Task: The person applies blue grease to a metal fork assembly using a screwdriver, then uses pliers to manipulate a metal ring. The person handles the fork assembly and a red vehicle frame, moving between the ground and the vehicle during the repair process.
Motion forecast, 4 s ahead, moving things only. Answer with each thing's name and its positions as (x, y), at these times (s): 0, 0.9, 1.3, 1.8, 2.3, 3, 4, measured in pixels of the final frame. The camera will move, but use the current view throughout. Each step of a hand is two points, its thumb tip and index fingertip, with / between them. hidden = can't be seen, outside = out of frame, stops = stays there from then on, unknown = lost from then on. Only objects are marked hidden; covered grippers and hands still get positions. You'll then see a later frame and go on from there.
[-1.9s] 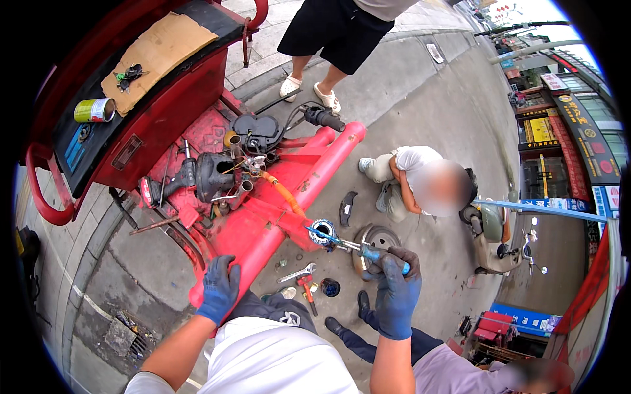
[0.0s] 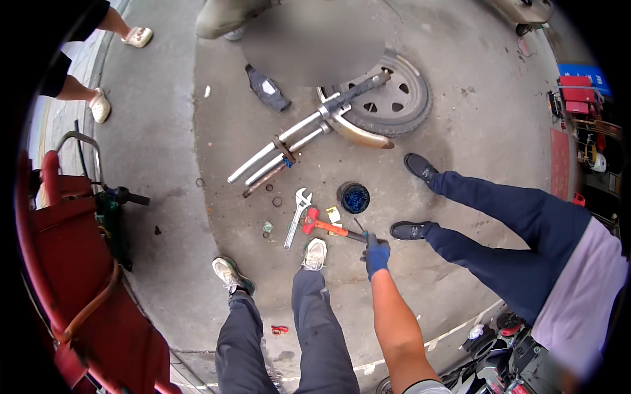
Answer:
black tub of blue grease: (353, 197) (372, 230) (379, 289) (374, 299) stops
left hand: (125, 379)/(110, 376) (97, 381)/(90, 381) unknown
right hand: (369, 237)/(368, 245) (365, 229)/(376, 219) (370, 279)/(380, 273) (328, 232)/(330, 223) (368, 265)/(372, 267) (262, 339)/(270, 329) (240, 388)/(247, 389)

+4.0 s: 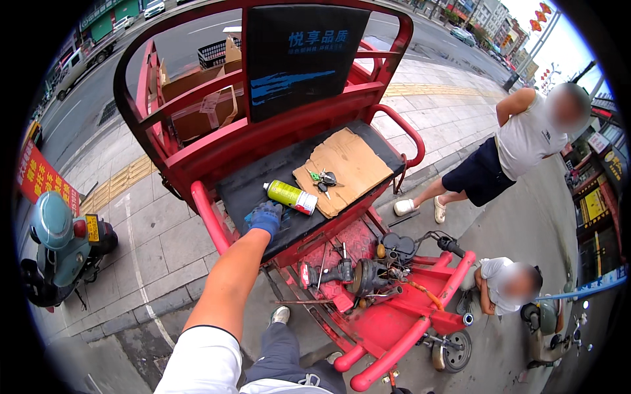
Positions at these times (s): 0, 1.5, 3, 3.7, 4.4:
metal bearing ring: hidden (358, 306) (402, 331) (447, 318) (452, 324)
left hand: (279, 214)/(278, 209) (361, 307)/(372, 288) (403, 347)/(424, 317) (445, 328)/(459, 308) (448, 333)/(459, 315)
right hand: (398, 388)/(394, 391) (370, 325)/(372, 307) (401, 364)/(407, 352) outside/(399, 392) (432, 374)/(430, 372)

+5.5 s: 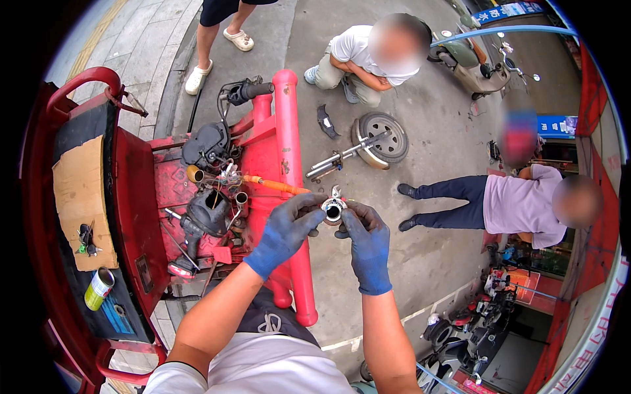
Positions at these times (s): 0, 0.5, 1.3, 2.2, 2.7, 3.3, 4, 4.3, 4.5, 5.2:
metal bearing ring: (333, 210) (334, 212) (332, 303) (343, 339) (397, 329) (442, 293) (476, 277) (492, 265) (499, 260) hidden
left hand: (322, 212)/(324, 199) (321, 218)/(323, 205) (310, 310)/(320, 289) (343, 348)/(341, 341) (393, 328)/(396, 327) (442, 289)/(441, 292) (479, 276)/(475, 278) (496, 273)/(492, 274) (499, 261)/(498, 261) (520, 210)/(518, 210)
right hand: (347, 212)/(345, 204) (347, 219)/(348, 207) (340, 313)/(348, 300) (346, 341)/(350, 329) (390, 341)/(395, 330) (416, 339)/(416, 336) (475, 280)/(475, 278) (493, 275)/(492, 275) (499, 263)/(498, 264) (521, 207)/(520, 208)

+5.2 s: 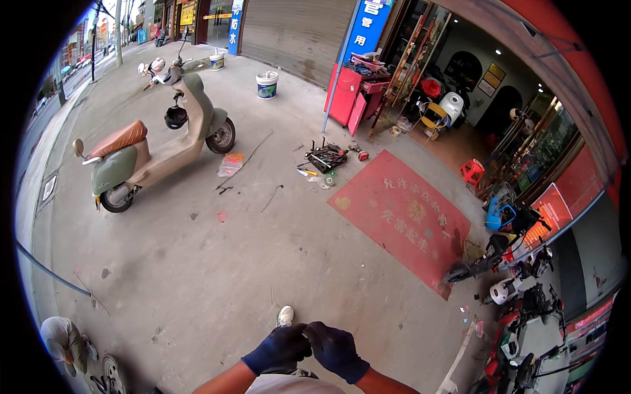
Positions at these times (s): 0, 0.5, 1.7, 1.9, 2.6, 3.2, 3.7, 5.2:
metal bearing ring: hidden hidden (333, 102) (336, 102) (349, 102) (361, 102) hidden hidden
left hand: (312, 343)/(315, 337) (368, 210)/(368, 213) (328, 99)/(332, 102) (330, 103)/(332, 106) (351, 99)/(344, 100) (362, 101)/(357, 103) (364, 113)/(360, 116) (363, 98)/(360, 101)
right hand: (308, 332)/(310, 332) (372, 200)/(372, 204) (413, 179)/(415, 181) (389, 154)/(390, 155) (375, 130)/(375, 132) (371, 130)/(371, 133) (366, 126)/(366, 129) (379, 85)/(380, 88)

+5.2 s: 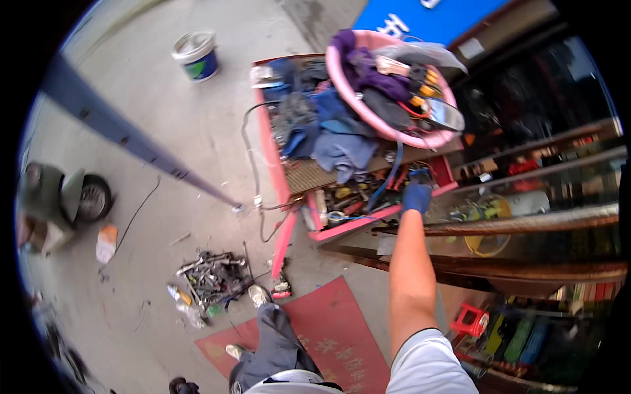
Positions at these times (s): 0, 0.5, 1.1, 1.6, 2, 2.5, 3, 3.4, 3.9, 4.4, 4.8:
metal bearing ring: hidden outside (253, 359) (251, 360) (248, 359) (246, 363) (199, 376) hidden hidden hidden hidden
red-handled pliers: hidden hidden hidden (226, 282) (225, 283) (229, 276) (209, 341) (194, 359) (374, 237) (373, 196) hidden
black and red cordless drill: (228, 282) (228, 282) (229, 275) (245, 270) stops
left hand: (182, 393)/(178, 384) (211, 393)/(212, 389) (253, 358)/(256, 356) (251, 358)/(254, 356) (248, 357)/(250, 356) (247, 362)/(249, 359) (199, 376)/(198, 367) outside outside/(156, 385) (163, 390)/(154, 379) outside/(169, 388)
right hand: (417, 178)/(417, 183) (229, 304)/(221, 297) (230, 278)/(231, 275) (235, 280)/(236, 276) (229, 288)/(236, 284) (236, 276)/(237, 271) (216, 350)/(221, 350) (195, 360)/(205, 365) (364, 228)/(358, 239) (397, 181)/(400, 184) (393, 180)/(393, 184)

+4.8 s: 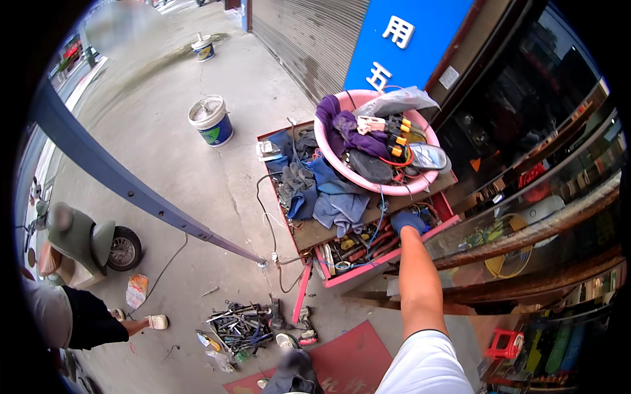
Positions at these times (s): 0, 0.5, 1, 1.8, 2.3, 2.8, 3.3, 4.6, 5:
red-handled pliers: hidden hidden hidden (379, 352) outside outside outside stops
left hand: outside outside/(169, 379) outside/(178, 392) outside outside outside stops
right hand: (391, 217)/(394, 221) (392, 218)/(399, 214) (390, 205)/(395, 201) (408, 369)/(377, 283) outside outside outside outside outside

